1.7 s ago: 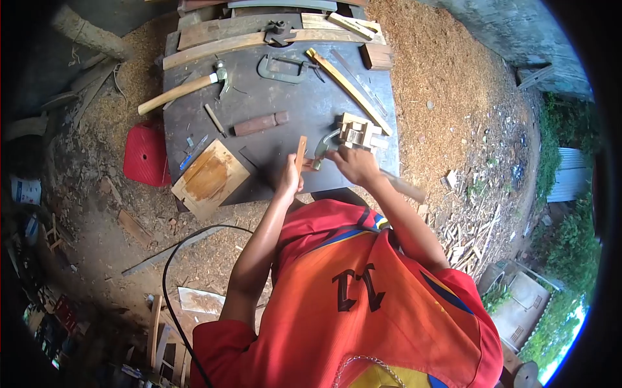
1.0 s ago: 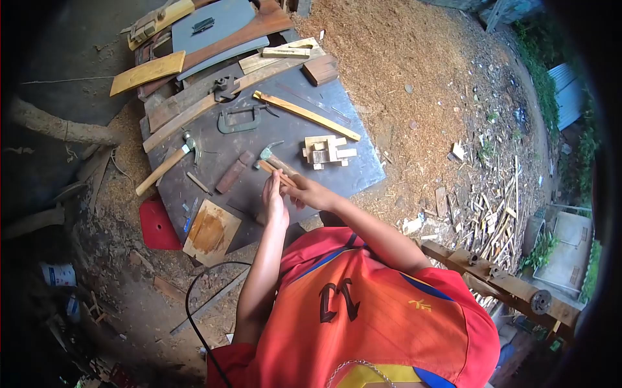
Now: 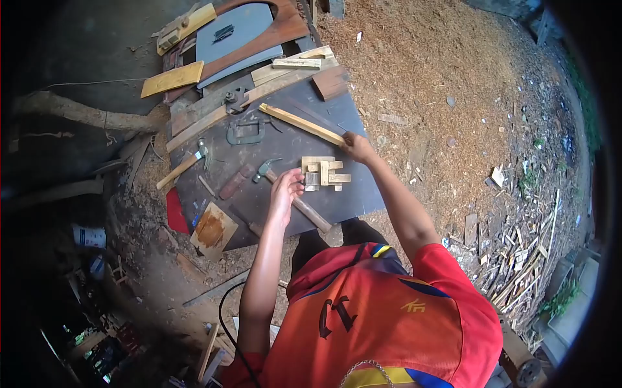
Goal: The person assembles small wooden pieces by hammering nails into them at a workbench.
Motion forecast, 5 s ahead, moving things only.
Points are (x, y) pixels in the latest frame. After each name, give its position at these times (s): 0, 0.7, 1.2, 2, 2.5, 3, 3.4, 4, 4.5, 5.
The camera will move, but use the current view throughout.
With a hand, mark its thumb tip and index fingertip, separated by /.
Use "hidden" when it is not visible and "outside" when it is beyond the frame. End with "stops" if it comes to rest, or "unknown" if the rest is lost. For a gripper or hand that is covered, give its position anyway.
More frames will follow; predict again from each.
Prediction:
long yellowish wooden strip: (302, 124) (380, 139) hidden hidden hidden hidden hidden hidden hidden hidden
left hand: (290, 172)/(299, 171) (319, 133)/(335, 141) (160, 122)/(169, 116) (241, 308)/(245, 304) (205, 257)/(208, 254) (196, 261)/(200, 254) (192, 260)/(197, 253) (213, 256)/(205, 252) (474, 225)/(458, 201) (452, 102)/(449, 102)
right hand: (341, 144)/(344, 140) (416, 170)/(412, 178) (431, 161)/(426, 157) (255, 197)/(253, 199) (223, 237)/(226, 219) (222, 229)/(234, 220) (220, 228)/(230, 226) (312, 235)/(308, 232) (479, 194)/(457, 178) (450, 81)/(441, 79)

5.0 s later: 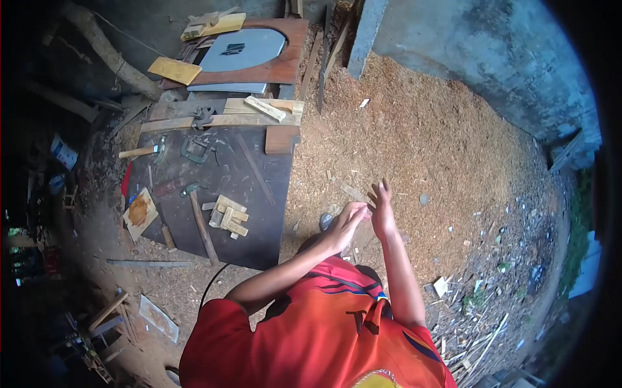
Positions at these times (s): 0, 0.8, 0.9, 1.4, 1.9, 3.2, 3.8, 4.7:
narrow pale wooden stick: (273, 105) (278, 103) (278, 103) (273, 116) (349, 195) (394, 283) hidden hidden
wider pale wooden slat: (264, 109) (264, 109) (264, 109) (260, 101) (270, 108) (388, 274) hidden hidden
left hand: (363, 210)/(367, 208) (289, 117)/(297, 119) (289, 110)/(296, 112) (275, 99)/(279, 100) (356, 190)/(353, 187) (415, 278)/(402, 272) (457, 357)/(441, 357) (285, 138)/(281, 152)
right hand: (382, 185)/(383, 179) (285, 102)/(284, 94) (284, 96)/(284, 99) (267, 90)/(272, 99) (261, 106)/(258, 102) (412, 263)/(393, 275) (369, 206)/(351, 208) (303, 138)/(287, 128)

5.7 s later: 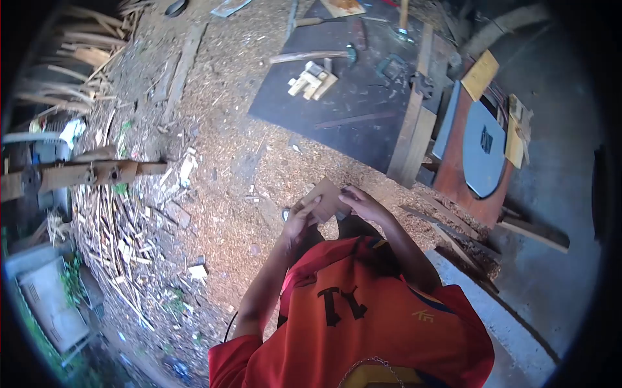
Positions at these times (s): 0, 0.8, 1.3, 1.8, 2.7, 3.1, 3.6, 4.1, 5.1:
reddish-brown wooden block: (326, 200) (239, 212) (255, 198) (200, 231) hidden hidden hidden hidden hidden
bunch of small nails: hidden hidden hidden hidden hidden hidden hidden (326, 107) (316, 71)
left hand: (317, 200)/(318, 196) (241, 237)/(235, 224) (252, 226)/(232, 208) (197, 244)/(205, 235) (346, 150)/(335, 123) (329, 180)/(322, 168) (305, 124)/(308, 125) (312, 103)/(324, 109) (310, 63)/(322, 66)
right hand: (340, 196)/(340, 194) (234, 222)/(217, 189) (249, 201)/(257, 166) (261, 202)/(262, 179) (356, 148)/(341, 151) (375, 95)/(365, 88) (336, 128)/(340, 120) (331, 111)/(337, 107) (337, 54)/(343, 51)

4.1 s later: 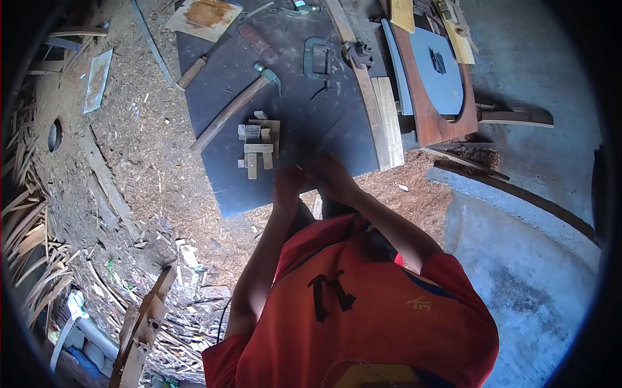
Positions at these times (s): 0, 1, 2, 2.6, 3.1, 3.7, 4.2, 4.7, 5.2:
bunch of small nails: (297, 169) (269, 153) (221, 100) (272, 59) (268, 56) (277, 57) (274, 69) (281, 42) (288, 49)
left hand: (278, 170)/(293, 165) (254, 148)/(268, 141) (211, 84)/(212, 96) (251, 58)/(271, 55) (254, 51)/(265, 55) (259, 56)/(271, 55) (265, 62)/(271, 68) (268, 42)/(275, 36) (279, 42)/(283, 43)
right hand: (311, 176)/(312, 167) (284, 126)/(288, 117) (251, 51)/(256, 47) (295, 21)/(299, 19) (305, 47)/(309, 45) (291, 51)/(293, 47) (296, 16)/(297, 13) (296, 27)/(298, 28) (324, 14)/(331, 15)

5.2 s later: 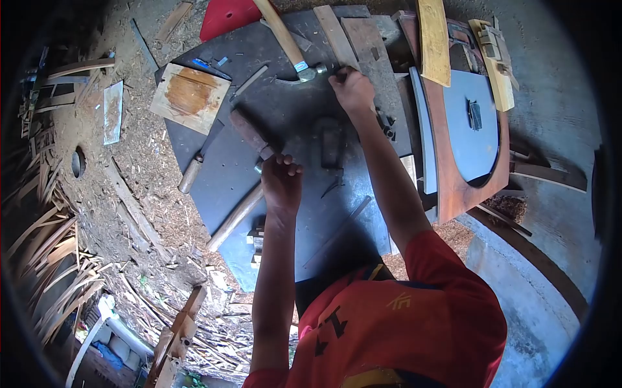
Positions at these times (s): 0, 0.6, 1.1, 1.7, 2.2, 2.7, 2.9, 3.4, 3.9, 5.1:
stained plywood board: (190, 97) (190, 97) (190, 97) (190, 97) (190, 97) (190, 97) (189, 96) (192, 90) (312, 195) (306, 190)
bunch of small nails: (285, 167) (273, 166) (264, 179) (244, 175) (229, 172) (214, 148) (207, 167) (198, 197) (222, 193) (210, 133)
left hand: (274, 156)/(277, 162) (258, 155)/(264, 163) (248, 168)/(256, 176) (234, 172)/(240, 167) (217, 166)/(221, 167) (201, 145)/(202, 145) (195, 157)/(198, 166) (185, 189)/(188, 198) (211, 184)/(213, 193) (197, 130)/(199, 129)
right hand: (333, 78)/(342, 77) (288, 99)/(291, 87) (270, 84)/(279, 76) (243, 175)/(246, 167) (232, 89)/(236, 82) (211, 110)/(219, 99) (215, 90)/(217, 95) (217, 90)/(220, 88) (359, 194)/(356, 190) (215, 67)/(220, 59)

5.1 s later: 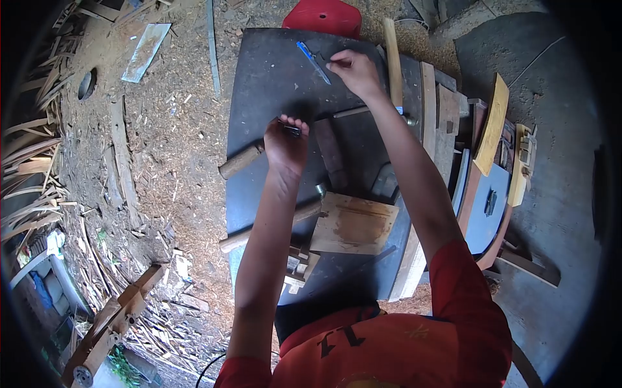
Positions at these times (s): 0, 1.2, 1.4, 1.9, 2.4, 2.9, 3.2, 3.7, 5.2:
bunch of small nails: (291, 129) (299, 144) (297, 147) (301, 153) (305, 160) (305, 168) (311, 189) (311, 294) (169, 355)
left hand: (276, 118)/(282, 118) (283, 131)/(288, 137) (283, 132)/(288, 139) (295, 126)/(302, 124) (295, 144)/(297, 150) (293, 154)/(299, 157) (302, 173)/(309, 183) (302, 280)/(299, 297) (160, 346)/(166, 354)
right hand: (327, 66)/(332, 60) (320, 63)/(325, 62) (313, 62)/(328, 56) (349, 92)/(348, 90) (358, 103)/(361, 96) (327, 115)/(333, 108) (327, 210)/(328, 198) (378, 292)/(382, 284) (177, 357)/(177, 352)

